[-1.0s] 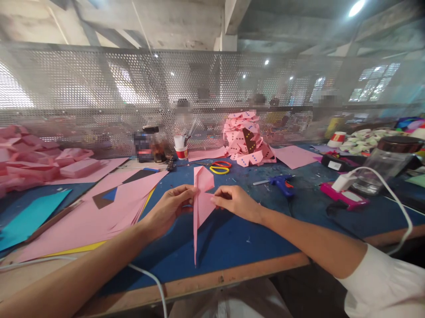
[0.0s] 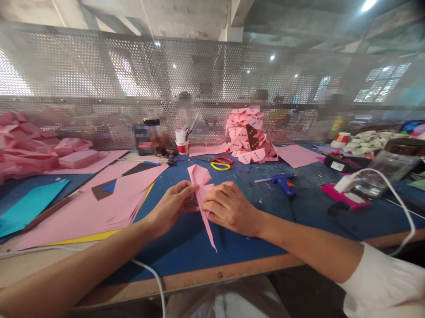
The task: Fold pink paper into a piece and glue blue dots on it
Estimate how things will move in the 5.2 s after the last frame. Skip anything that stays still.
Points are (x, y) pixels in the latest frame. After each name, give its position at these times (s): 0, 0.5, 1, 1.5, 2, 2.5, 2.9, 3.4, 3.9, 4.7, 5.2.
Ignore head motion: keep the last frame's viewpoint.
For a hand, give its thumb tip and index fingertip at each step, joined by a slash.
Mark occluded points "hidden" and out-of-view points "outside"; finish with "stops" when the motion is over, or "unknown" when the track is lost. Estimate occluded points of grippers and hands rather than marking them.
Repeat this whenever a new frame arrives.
folded pink paper piece: (202, 193) (201, 192) (201, 192) (202, 188) (204, 183) (206, 183) (207, 182) (206, 182) (201, 181) stops
left hand: (200, 186)/(196, 191) (200, 186)/(197, 192) (200, 187)/(197, 192) (202, 188)/(198, 194) (205, 189)/(201, 196) (207, 192)/(204, 196) (210, 197)/(207, 197) (211, 199)/(208, 198) (202, 188)/(201, 190) stops
right hand: (208, 214)/(205, 209) (208, 214)/(205, 209) (207, 217)/(205, 211) (206, 218)/(207, 214) (206, 210)/(211, 206) (207, 207)/(210, 203) (207, 207)/(211, 204) (208, 207)/(211, 204) (216, 192)/(220, 186) (203, 205)/(206, 209) (203, 205)/(208, 210)

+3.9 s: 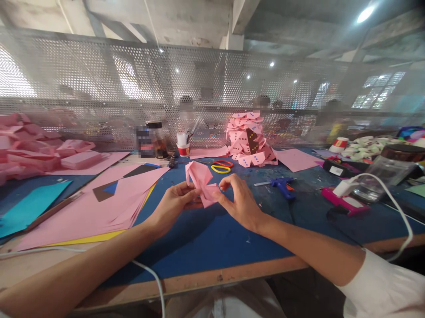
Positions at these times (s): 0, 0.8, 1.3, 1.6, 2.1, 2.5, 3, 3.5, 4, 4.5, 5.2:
left hand: (203, 190)/(202, 192) (203, 190)/(202, 191) (204, 192)/(202, 192) (204, 193)/(203, 192) (205, 192)/(202, 192) (204, 192)/(203, 192) (209, 199)/(207, 198) stops
right hand: (217, 194)/(220, 189) (204, 207)/(206, 212) (204, 207)/(208, 212) (204, 209)/(210, 214) (205, 211)/(211, 214) (205, 211)/(213, 215) (205, 208)/(209, 213) (209, 203)/(210, 208) (209, 205)/(208, 205) (207, 207)/(208, 208) (208, 209)/(208, 214)

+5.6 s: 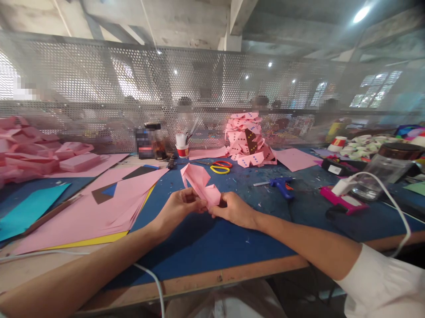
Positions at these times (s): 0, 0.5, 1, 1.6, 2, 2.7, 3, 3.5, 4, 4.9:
right hand: (211, 210)/(210, 215) (206, 207)/(208, 213) (207, 204)/(206, 211) (210, 209)/(211, 217) (206, 212)/(209, 219) (204, 213)/(210, 221) (206, 207)/(208, 219) (208, 202)/(206, 219) (209, 200)/(206, 219) (208, 212)/(211, 222)

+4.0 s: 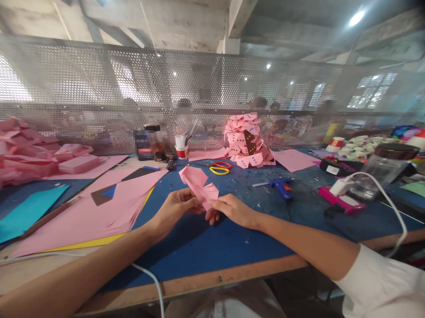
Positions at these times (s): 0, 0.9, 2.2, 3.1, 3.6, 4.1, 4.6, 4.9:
right hand: (208, 201)/(206, 220) (207, 213)/(210, 223) stops

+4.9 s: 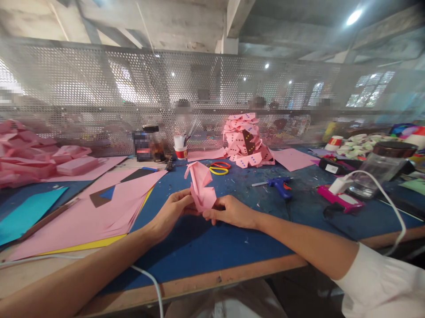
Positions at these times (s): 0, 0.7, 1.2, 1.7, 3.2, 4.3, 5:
folded pink paper piece: (202, 188) (207, 189) (210, 188) (209, 191) (207, 194) (206, 197) (194, 207)
left hand: (201, 196)/(207, 201) (205, 200)/(204, 205) (203, 201)/(204, 200) (197, 197)/(199, 201) (190, 195)/(194, 198) (207, 197)/(210, 194) (206, 183)/(212, 178)
right hand: (204, 214)/(209, 222) (217, 186)/(214, 189) (217, 186)/(217, 183) (228, 177)/(223, 179) (226, 187)/(220, 185) (220, 193)/(213, 193) (221, 187)/(219, 182)

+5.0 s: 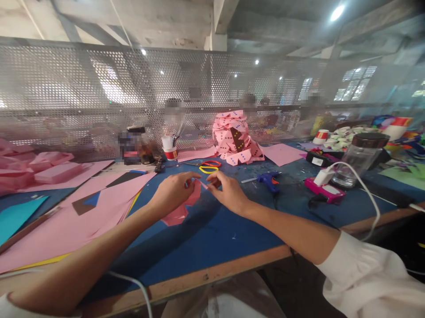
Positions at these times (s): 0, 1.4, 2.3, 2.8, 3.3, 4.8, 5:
folded pink paper piece: (182, 208) (178, 228) stops
left hand: (194, 183)/(200, 177) (204, 186)/(205, 188) stops
right hand: (209, 186)/(207, 181) (208, 187)/(207, 188) (205, 185)/(206, 185) (206, 186)/(205, 186) (206, 187)/(205, 186) (208, 189)/(207, 190) (208, 190)/(208, 192)

